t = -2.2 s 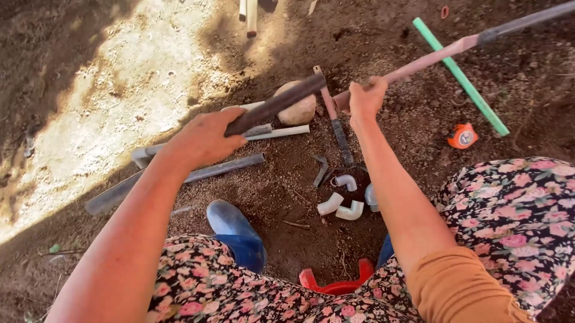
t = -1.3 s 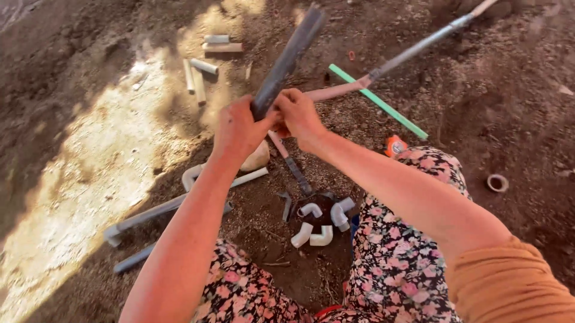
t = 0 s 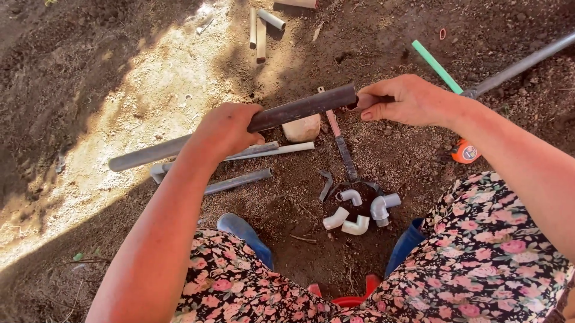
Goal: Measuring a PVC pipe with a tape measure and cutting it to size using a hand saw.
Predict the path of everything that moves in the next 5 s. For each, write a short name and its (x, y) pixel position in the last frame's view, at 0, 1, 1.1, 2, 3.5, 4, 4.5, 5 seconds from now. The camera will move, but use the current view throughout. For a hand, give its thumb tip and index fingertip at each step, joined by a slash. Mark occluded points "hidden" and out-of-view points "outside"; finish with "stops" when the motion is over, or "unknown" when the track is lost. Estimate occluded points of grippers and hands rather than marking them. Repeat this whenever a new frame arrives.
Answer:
long dark grey PVC pipe: (234, 129) (225, 133) (225, 135) (246, 141) (260, 154) (251, 170) (258, 168) (257, 161)
grey pipe with pink hose end: (472, 94) (462, 110) (466, 114) (476, 110) (459, 111) stops
left hand: (261, 141)/(260, 123) (256, 142)/(259, 128) (259, 143)/(263, 128) (294, 149)/(300, 123) (365, 138)/(340, 138) (363, 149)/(341, 156) (352, 164)/(337, 146) (349, 159)/(338, 138)
right hand: (361, 121)/(359, 106) (369, 117)/(372, 116) (371, 120)/(373, 123) (367, 124)/(380, 130) (370, 149)/(365, 146) (372, 161)/(363, 164) (357, 142)/(347, 138) (355, 139)/(350, 133)

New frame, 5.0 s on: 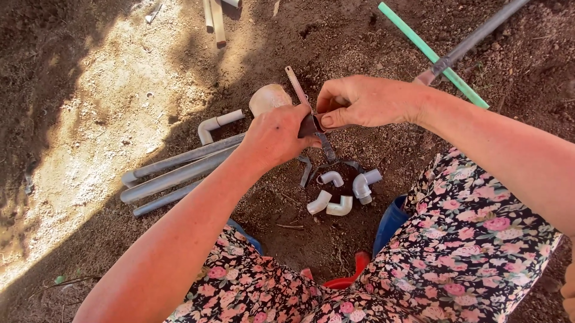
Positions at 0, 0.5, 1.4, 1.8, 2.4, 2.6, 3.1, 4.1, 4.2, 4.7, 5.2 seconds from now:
long dark grey PVC pipe: (221, 160) (216, 161) (219, 172) (220, 166) (198, 167) (195, 164) (187, 165) (164, 177) (173, 183) (158, 177) (181, 178)
grey pipe with pink hose end: (429, 76) (426, 70) (404, 70) (418, 75) (434, 80) (430, 82) (431, 78) (438, 69) (432, 71) (426, 71) (460, 60)
left hand: (320, 145)/(306, 123) (340, 150)/(310, 138) (321, 128)/(310, 136) (319, 132)/(307, 135) (313, 142)/(299, 129) (315, 138)/(299, 127) (310, 139)/(297, 126) (292, 124)/(292, 137) (291, 125)/(294, 136) (283, 129)/(285, 136) (295, 138)/(291, 138)
right hand: (320, 124)/(317, 117) (324, 131)/(326, 123) (336, 140)/(318, 121) (328, 136)/(309, 118) (324, 143)/(308, 126) (318, 139)/(311, 126) (308, 135)/(309, 126) (317, 129)/(320, 123) (318, 133)/(319, 124) (335, 132)/(343, 130) (341, 120)/(346, 126)

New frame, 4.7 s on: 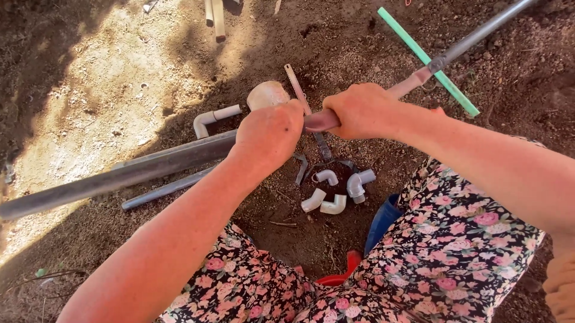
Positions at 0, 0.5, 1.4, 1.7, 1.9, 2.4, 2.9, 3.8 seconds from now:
long dark grey PVC pipe: (157, 167) (180, 169) (180, 149) (174, 168) (182, 181) (163, 158) (166, 140) (168, 145)
grey pipe with pink hose end: (425, 74) (459, 63) (448, 74) (452, 57) (458, 55) (457, 75) (465, 99) (447, 87)
left hand: (285, 124)/(287, 132) (296, 134)/(292, 134) (286, 138)/(269, 124) (287, 150)/(273, 139) (294, 160)/(283, 151) (272, 131)/(271, 143) (279, 121)/(278, 137) (280, 123)/(272, 129)
right hand: (335, 130)/(342, 128) (343, 117)/(346, 124) (335, 118)/(351, 120) (328, 110)/(349, 117) (325, 114)/(348, 119) (336, 130)/(351, 136) (329, 152)/(355, 151) (337, 139)/(334, 123)

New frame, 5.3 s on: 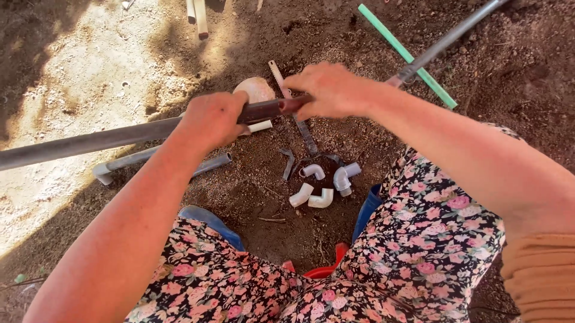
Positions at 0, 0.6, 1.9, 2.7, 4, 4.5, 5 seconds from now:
long dark grey PVC pipe: (139, 134) (124, 139) (175, 160) (213, 128) (211, 133) (193, 120) (179, 127)
grey pipe with pink hose end: (396, 82) (376, 75) (394, 54) (454, 22) (429, 42) (408, 33) (400, 33)
left hand: (244, 123)/(238, 116) (226, 123)/(224, 107) (209, 168)/(202, 146) (217, 144)/(213, 127) (229, 140)/(218, 126) (198, 131)/(197, 113) (191, 141)/(184, 120)
right hand: (300, 115)/(286, 89) (329, 115)/(328, 106) (358, 65)/(361, 73) (401, 43)/(397, 51) (413, 44)/(391, 62) (309, 59)/(310, 71) (328, 44)/(329, 49)

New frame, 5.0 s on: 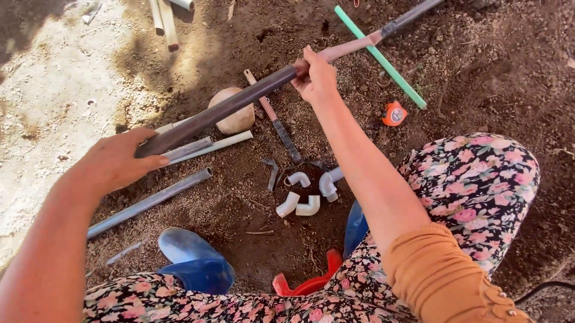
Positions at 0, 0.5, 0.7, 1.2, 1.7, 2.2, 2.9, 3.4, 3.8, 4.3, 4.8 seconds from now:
long dark grey PVC pipe: (153, 147) (154, 160) (149, 163) (148, 155) (168, 151) (102, 204) (122, 177) stops
grey pipe with pink hose end: (375, 38) (352, 42) (349, 45) (357, 44) (369, 39) (366, 39) (364, 41) (364, 46) (360, 49) (356, 41) (352, 57)
green plastic pipe: (381, 57) (381, 57) (375, 54) (358, 54) stops
left hand: (167, 161)/(158, 139) (157, 177)/(153, 156) (149, 179)/(144, 163) (140, 171)/(137, 152) (164, 178)/(146, 166) (113, 229)/(94, 226) (263, 123)/(259, 120) (285, 120)/(278, 115) (281, 119)/(275, 113) (275, 110)/(272, 105) (280, 111)/(279, 112)
right hand: (304, 50)/(306, 56) (385, 68)/(399, 53) (407, 95)/(428, 86) (357, 105)/(374, 102) (295, 73)/(296, 78) (309, 63)/(308, 72) (303, 64)/(295, 79) (296, 72)/(286, 90) (293, 72)/(288, 91) (296, 66)/(288, 88) (294, 83)/(300, 97)

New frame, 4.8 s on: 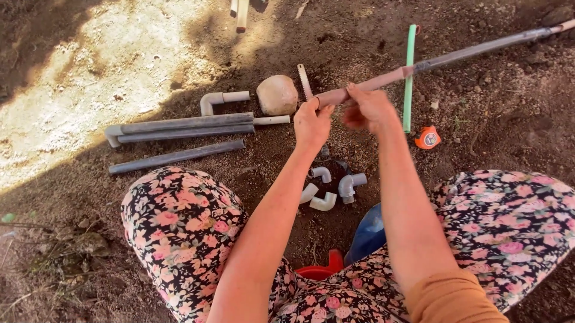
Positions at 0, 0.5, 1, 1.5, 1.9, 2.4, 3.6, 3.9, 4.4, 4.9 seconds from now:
grey pipe with pink hose end: (408, 71) (391, 73) (406, 68) (414, 65) (407, 70) (428, 69) (457, 62) (454, 62) (450, 67) (451, 69)
shorter blue-grey PVC pipe: (177, 157) (177, 157) (177, 157) (177, 157) (179, 154) (208, 125) (257, 78) (247, 81) (225, 84) (228, 93)
left hand: (330, 102)/(327, 105) (343, 103)/(337, 99) (325, 93)/(315, 79) (247, 147)/(238, 134) (227, 152)/(231, 148) (241, 86)/(240, 80) (322, 71)/(322, 48) (317, 76)/(318, 53) (314, 91)/(319, 66) (314, 104)/(328, 77)
right hand: (348, 83)/(348, 98) (339, 105)/(336, 100) (339, 92)/(331, 75) (350, 87)/(338, 65) (346, 89)/(337, 72) (349, 85)/(335, 73) (352, 75)/(345, 59) (356, 78)/(349, 62) (344, 90)/(339, 75) (339, 108)/(331, 89)

